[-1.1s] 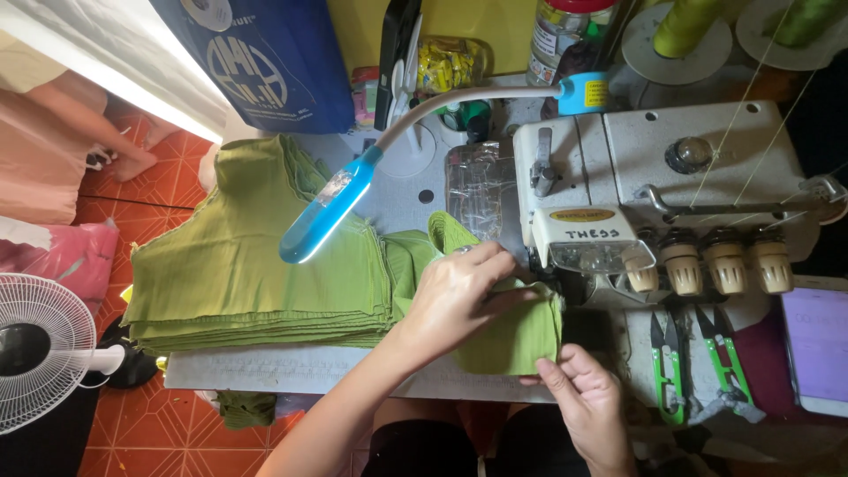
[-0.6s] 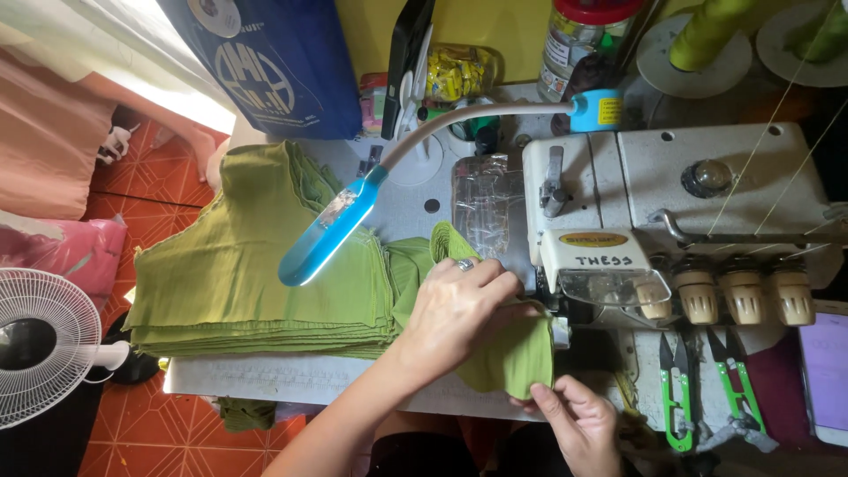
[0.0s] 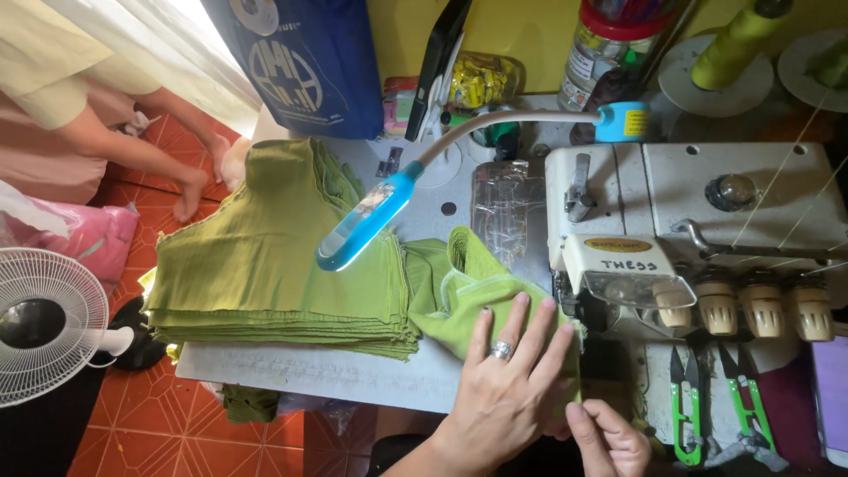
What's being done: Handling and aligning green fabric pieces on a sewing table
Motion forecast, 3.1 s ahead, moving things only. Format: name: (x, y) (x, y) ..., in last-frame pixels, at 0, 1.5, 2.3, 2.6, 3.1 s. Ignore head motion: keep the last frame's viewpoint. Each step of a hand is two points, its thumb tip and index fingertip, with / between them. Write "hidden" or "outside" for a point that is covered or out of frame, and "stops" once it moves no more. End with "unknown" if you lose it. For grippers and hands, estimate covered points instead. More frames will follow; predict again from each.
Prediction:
green fabric piece: (484, 307) (465, 270) (450, 306) (451, 313) (466, 411)
green thread snips: (743, 396) (737, 396) (570, 390) (525, 327) (766, 418)
left hand: (571, 381)/(571, 327) (506, 263)/(490, 220) (480, 325)/(454, 275) (514, 368)/(473, 320) (495, 447)/(497, 447)
right hand: (570, 407)/(555, 427) (736, 418)/(761, 402) (565, 386)/(589, 360) (536, 324)/(555, 328) (748, 413)/(788, 406)

